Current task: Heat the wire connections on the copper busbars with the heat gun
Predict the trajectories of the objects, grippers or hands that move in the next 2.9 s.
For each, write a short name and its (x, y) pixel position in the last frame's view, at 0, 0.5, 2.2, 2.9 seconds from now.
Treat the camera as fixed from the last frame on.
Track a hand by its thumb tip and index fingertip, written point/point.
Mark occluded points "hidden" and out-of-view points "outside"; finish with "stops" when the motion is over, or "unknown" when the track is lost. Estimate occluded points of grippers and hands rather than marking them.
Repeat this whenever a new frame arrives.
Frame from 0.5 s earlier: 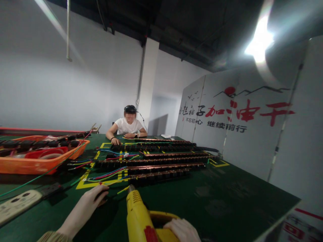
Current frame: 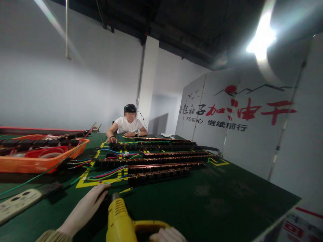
yellow heat gun: hidden (129, 225) (119, 232) (142, 225)

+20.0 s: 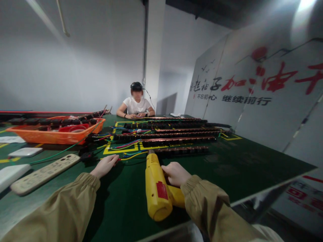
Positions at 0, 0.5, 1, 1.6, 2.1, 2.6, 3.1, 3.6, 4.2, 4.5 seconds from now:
yellow heat gun: (157, 186) (139, 192) (125, 198) (130, 196) (149, 187) (152, 186) (129, 191) (121, 190) (137, 189) (154, 183)
right hand: (163, 177)/(165, 174) (146, 182)/(149, 176) (135, 186)/(137, 179) (140, 185)/(141, 179) (156, 179)/(159, 175) (158, 178)/(160, 174) (137, 186)/(140, 179) (129, 190)/(134, 181) (148, 182)/(149, 178) (160, 176)/(163, 173)

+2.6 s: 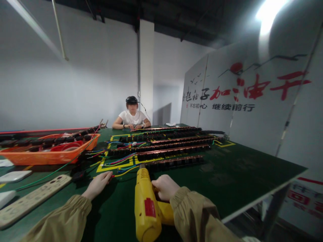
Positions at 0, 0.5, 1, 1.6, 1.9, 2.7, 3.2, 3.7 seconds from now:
yellow heat gun: (147, 203) (122, 212) (113, 212) (131, 208) (149, 199) (127, 204) (119, 207) (123, 209)
right hand: (153, 193)/(155, 189) (131, 205)/(134, 197) (122, 210)/(127, 200) (143, 199)/(144, 194) (155, 192)/(158, 188) (136, 197)/(139, 191) (128, 201)/(132, 193) (133, 198)/(137, 191)

